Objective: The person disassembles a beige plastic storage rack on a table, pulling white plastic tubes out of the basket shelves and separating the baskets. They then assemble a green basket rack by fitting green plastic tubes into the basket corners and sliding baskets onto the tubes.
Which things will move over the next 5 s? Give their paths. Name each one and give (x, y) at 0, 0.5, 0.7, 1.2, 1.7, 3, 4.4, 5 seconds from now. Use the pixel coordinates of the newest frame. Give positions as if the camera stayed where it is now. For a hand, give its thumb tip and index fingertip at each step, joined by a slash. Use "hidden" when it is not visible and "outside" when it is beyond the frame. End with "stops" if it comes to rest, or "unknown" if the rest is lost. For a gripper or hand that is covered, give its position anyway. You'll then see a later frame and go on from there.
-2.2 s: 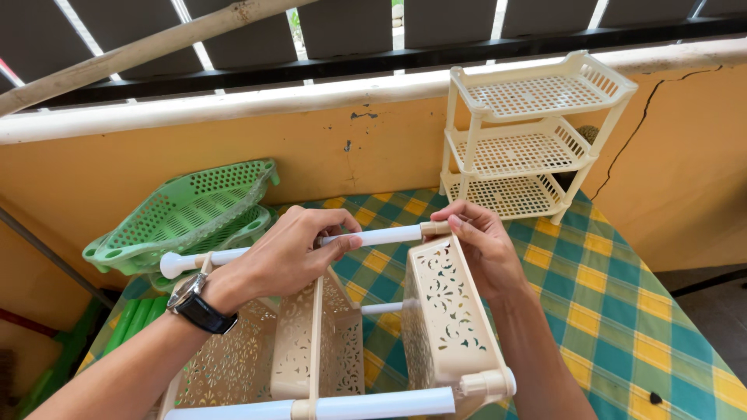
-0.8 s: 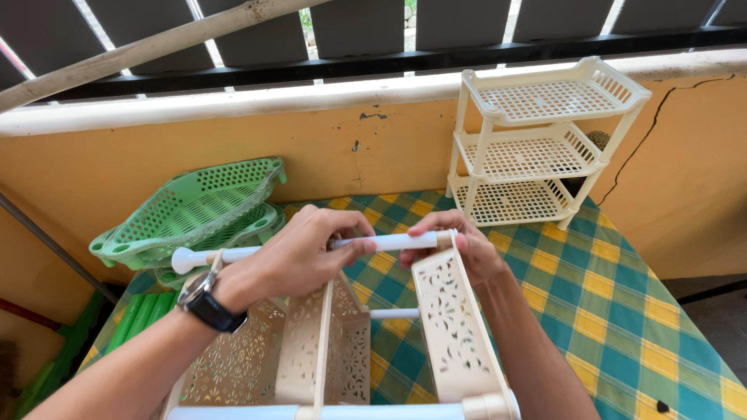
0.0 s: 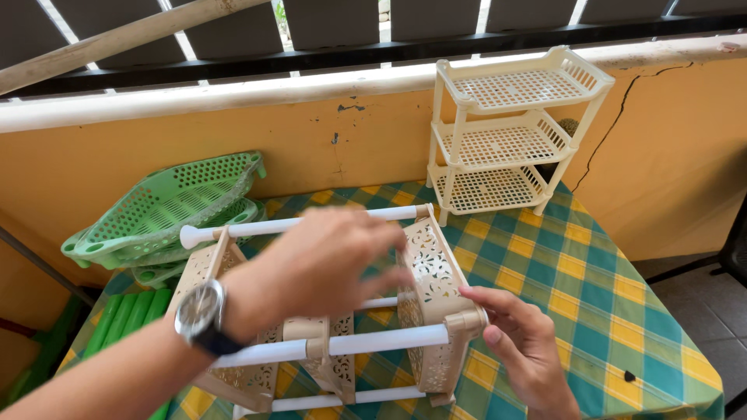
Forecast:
beige three-tier rack with white tubes: (333, 317) (331, 295) (329, 292) (324, 299) (318, 298) (324, 298) (353, 273) (346, 278)
left hand: (403, 283)/(393, 255) (402, 333)/(432, 309) (402, 324)/(430, 303) (391, 335)/(433, 313) (383, 340)/(424, 303) (395, 334)/(433, 299) (264, 317)/(257, 302) (413, 359)/(410, 326)
right hand: (488, 328)/(470, 291) (483, 315)/(485, 294) (483, 309)/(486, 293) (479, 314)/(483, 298) (470, 319)/(474, 307) (455, 339)/(485, 274) (473, 305)/(456, 296) (457, 331)/(461, 307)

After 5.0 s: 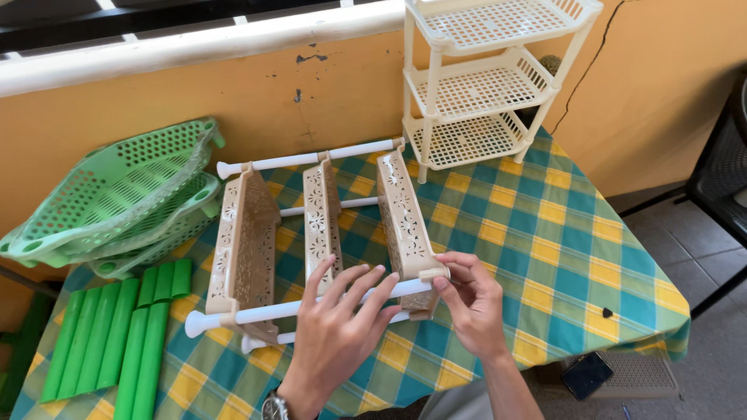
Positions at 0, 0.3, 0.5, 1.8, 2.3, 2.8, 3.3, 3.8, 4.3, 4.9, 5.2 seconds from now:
beige three-tier rack with white tubes: (321, 239) (321, 241) (318, 242) (322, 241) (328, 241) (337, 244) (333, 236) (322, 236) stops
left hand: (394, 310)/(389, 279) (395, 299)/(392, 277) (388, 302)/(388, 280) (385, 312)/(382, 283) (294, 352)/(229, 333) (267, 335)/(210, 312) (235, 289)/(189, 261) (432, 277)/(434, 241) (398, 267)/(434, 231) (418, 266)/(435, 232) (417, 270)/(439, 239)
right hand: (437, 278)/(439, 255) (445, 278)/(445, 263) (442, 282)/(443, 271) (431, 297)/(434, 267) (442, 333)/(445, 302) (456, 300)/(450, 281) (481, 209)/(453, 197) (461, 240)/(459, 220) (461, 243)/(461, 237) (448, 264)/(467, 232) (442, 270)/(463, 250)

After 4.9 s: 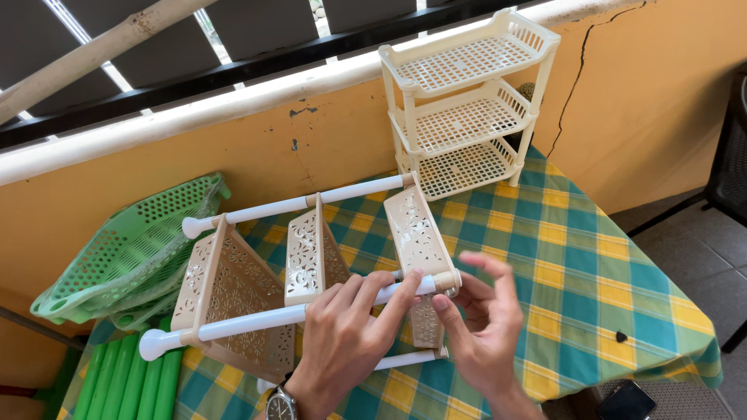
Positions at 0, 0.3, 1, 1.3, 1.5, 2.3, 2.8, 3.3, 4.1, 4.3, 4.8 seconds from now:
beige three-tier rack with white tubes: (309, 280) (309, 282) (355, 276) (363, 268) (366, 263) (314, 175) (313, 163) (312, 163) (313, 154) stops
left hand: (406, 304)/(417, 269) (404, 307)/(420, 275) (265, 370)/(196, 362) (304, 363)/(243, 333) (303, 357)/(250, 326) (290, 248)/(319, 234) (295, 220)/(327, 215) (307, 217)/(304, 223) (280, 254)/(274, 233) (199, 268)/(185, 246) (144, 272)/(127, 252)
right hand: (439, 298)/(456, 264) (436, 305)/(455, 282) (462, 343)/(469, 306) (461, 326)/(460, 302) (460, 309)/(458, 298) (377, 154)/(350, 140) (343, 124)/(329, 120) (338, 117)/(323, 119) (356, 194)/(342, 150) (389, 258)/(380, 221) (397, 283)/(390, 255)

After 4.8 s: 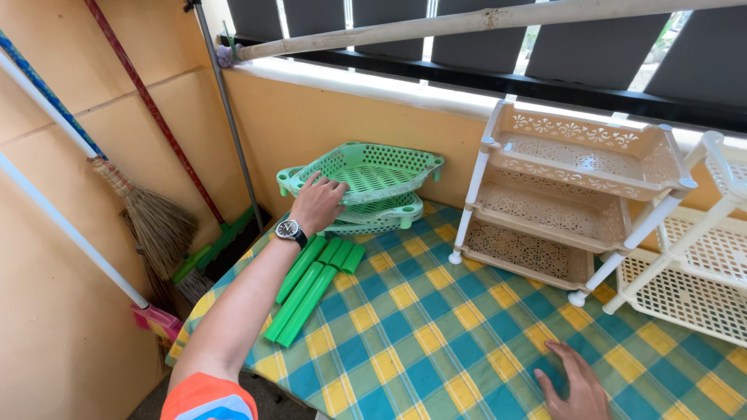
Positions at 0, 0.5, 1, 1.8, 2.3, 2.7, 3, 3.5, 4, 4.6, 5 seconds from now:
green triangular basket: (364, 174) (357, 149) (360, 247) (492, 373) (493, 377) (491, 373) (491, 373) (491, 373) (470, 366) (483, 359) (518, 330)
short green tube: (353, 259) (353, 259) (353, 259) (353, 259) (353, 259) (359, 253) (366, 258) outside outside outside outside
left hand: (351, 205)/(352, 184) (339, 183)/(336, 171) (303, 296)/(310, 287) (414, 399)/(421, 394) (386, 293)/(384, 281) (352, 265)/(357, 254) (355, 270)/(361, 254) outside/(525, 404) outside outside/(634, 393) outside/(615, 372)
right hand: (532, 363)/(543, 332) (532, 366)/(541, 334) (551, 361)/(559, 337) outside/(618, 408) outside/(636, 414) outside outside outside outside outside outside

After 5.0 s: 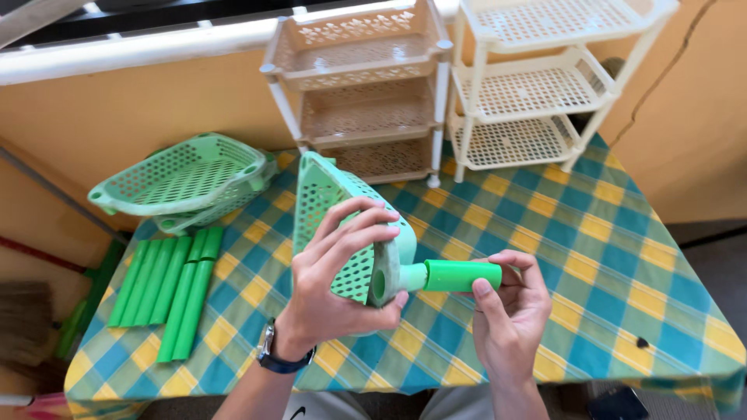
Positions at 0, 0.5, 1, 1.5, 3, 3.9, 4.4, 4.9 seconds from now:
green triangular basket: (344, 233) (306, 232) (283, 230) (317, 240) (365, 282) (352, 295) (326, 303) (314, 285)
short green tube: (462, 276) (379, 272) (348, 275) (387, 299) (407, 362) (378, 364) (340, 366) (332, 357)
short green tube: (212, 243) (212, 243) (212, 243) (212, 243) (216, 227) (330, 217) (354, 249) (370, 239)
left hand: (399, 289)/(393, 231) (321, 302)/(278, 240) (297, 308)/(249, 246) (331, 334)/(283, 284) (212, 239)/(207, 220) (329, 240)/(321, 201) (340, 267)/(333, 227) (327, 284)/(284, 248)
right hand: (482, 281)/(497, 259) (408, 268)/(425, 237) (380, 269)/(397, 243) (414, 298)/(431, 270) (421, 351)/(427, 352) (416, 360)/(422, 360) (366, 265)/(376, 209) (387, 235)/(380, 209)

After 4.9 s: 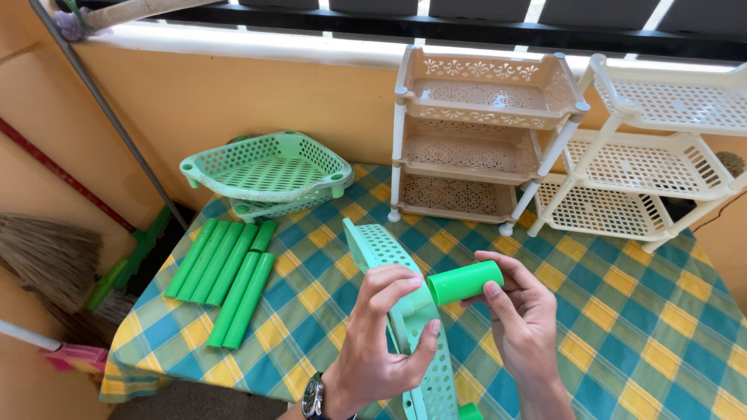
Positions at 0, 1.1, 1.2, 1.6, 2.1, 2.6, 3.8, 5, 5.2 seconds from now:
green triangular basket: (409, 317) (412, 318) (420, 313) (433, 314) (406, 290) (392, 301) (389, 333) (422, 288) (426, 293)
short green tube: (469, 413) hidden hidden hidden (465, 344) hidden (393, 251) hidden hidden
short green tube: (465, 282) (467, 305) (473, 314) (496, 345) (489, 409) (429, 392) (427, 410) hidden hidden
short green tube: (264, 234) (264, 234) (264, 234) (264, 234) (264, 234) (264, 234) (272, 225) (500, 364) (509, 377)
left hand: (434, 323)/(414, 279) (459, 371)/(426, 294) (398, 319)/(370, 251) (370, 221)/(378, 223) (358, 204)/(359, 165) (380, 311)/(357, 195) (267, 236)/(264, 223) (493, 374)/(503, 328) (500, 396)/(508, 341)
right hand: (487, 283)/(480, 254) (486, 309)/(475, 280) (495, 319)/(484, 287) (519, 351)/(510, 316) (513, 412)/(511, 381) (439, 402)/(448, 388) (435, 409)/(438, 400) (477, 377)/(480, 349) outside/(577, 371)

